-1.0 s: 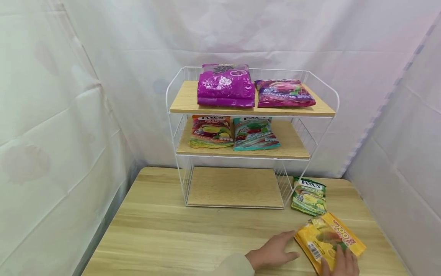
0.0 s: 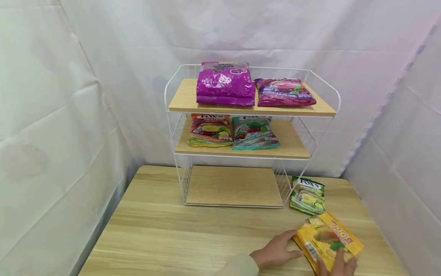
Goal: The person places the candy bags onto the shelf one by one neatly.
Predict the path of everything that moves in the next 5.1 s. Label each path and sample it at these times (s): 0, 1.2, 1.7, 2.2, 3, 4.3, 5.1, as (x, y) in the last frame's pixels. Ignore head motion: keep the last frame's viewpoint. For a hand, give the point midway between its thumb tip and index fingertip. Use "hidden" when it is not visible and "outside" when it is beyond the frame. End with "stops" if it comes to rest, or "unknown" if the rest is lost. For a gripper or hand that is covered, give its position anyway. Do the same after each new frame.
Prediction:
yellow mango candy bag: (327, 243) (305, 240) (292, 239) (284, 239) (271, 237) (249, 235) (245, 235)
left hand: (303, 245) (284, 231) (276, 228) (268, 227) (256, 232) (230, 233) (226, 233)

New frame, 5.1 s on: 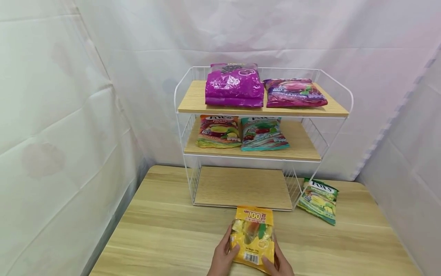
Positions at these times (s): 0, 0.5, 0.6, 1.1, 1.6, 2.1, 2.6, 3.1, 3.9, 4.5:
yellow mango candy bag: (253, 237) (252, 235) (251, 234) (239, 230) (227, 223) (219, 218) (215, 215) (211, 212) (211, 208) (212, 203)
left hand: (234, 235) (237, 237) (236, 238) (226, 234) (216, 230) (207, 225) (203, 223) (198, 220) (198, 213) (198, 207)
right hand: (267, 246) (263, 246) (262, 246) (250, 246) (241, 237) (232, 230) (229, 227) (225, 225) (224, 219) (225, 214)

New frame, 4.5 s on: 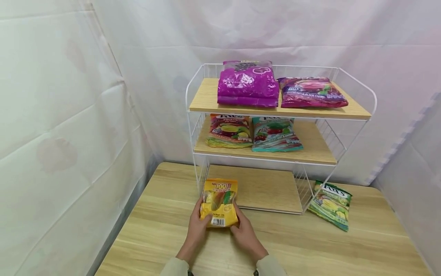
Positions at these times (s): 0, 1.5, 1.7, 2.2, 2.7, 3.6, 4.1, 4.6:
yellow mango candy bag: (220, 202) (220, 195) (220, 194) (221, 193) (221, 192) (224, 185) stops
left hand: (206, 206) (208, 194) (209, 192) (209, 190) (210, 188) (213, 181) (215, 184) (218, 196)
right hand: (233, 215) (232, 205) (232, 205) (232, 204) (233, 201) (236, 191) (239, 191) (235, 200)

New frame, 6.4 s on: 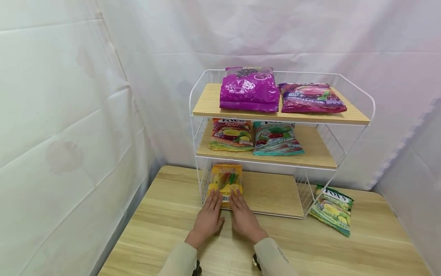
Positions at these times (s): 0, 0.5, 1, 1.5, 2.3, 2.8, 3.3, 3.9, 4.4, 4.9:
green Fox's candy bag: (332, 209) (332, 209) (332, 209) (332, 209) (332, 209) (332, 209) (331, 209) (330, 215) (328, 222) (328, 228)
left hand: (222, 207) (222, 210) (224, 211) (236, 219) (279, 240) (292, 242) (290, 240) (301, 245) (303, 243) (306, 245)
right hand: (233, 206) (234, 208) (235, 209) (253, 218) (306, 229) (327, 225) (325, 224) (323, 231) (320, 239) (318, 245)

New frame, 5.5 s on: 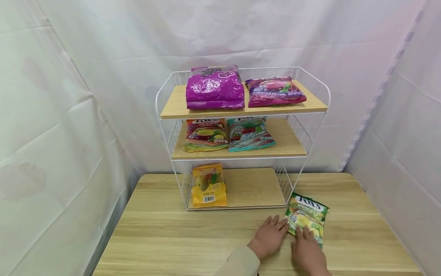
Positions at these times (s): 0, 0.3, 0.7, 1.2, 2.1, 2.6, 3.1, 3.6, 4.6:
green Fox's candy bag: (306, 219) (303, 222) (301, 226) (297, 232) (290, 237) (281, 237) (266, 238) (254, 238) (252, 239)
left hand: (288, 232) (284, 234) (279, 239) (274, 245) (267, 263) (262, 265) (252, 266) (244, 270) (241, 255)
right hand: (297, 237) (291, 241) (283, 247) (276, 256) (268, 263) (263, 264) (255, 266) (244, 272) (267, 245)

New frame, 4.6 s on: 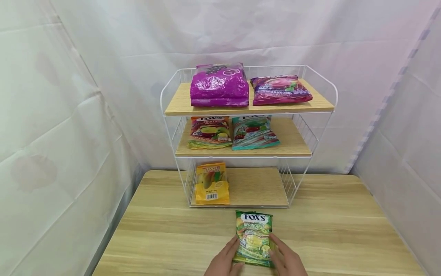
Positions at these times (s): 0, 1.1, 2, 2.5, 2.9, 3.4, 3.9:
green Fox's candy bag: (254, 238) (253, 238) (254, 239) (254, 233) (254, 226) (253, 219) (252, 212)
left hand: (242, 254) (241, 241) (247, 243) (247, 235) (246, 229) (246, 222) (245, 213)
right hand: (268, 245) (269, 242) (264, 244) (264, 237) (263, 232) (263, 224) (262, 218)

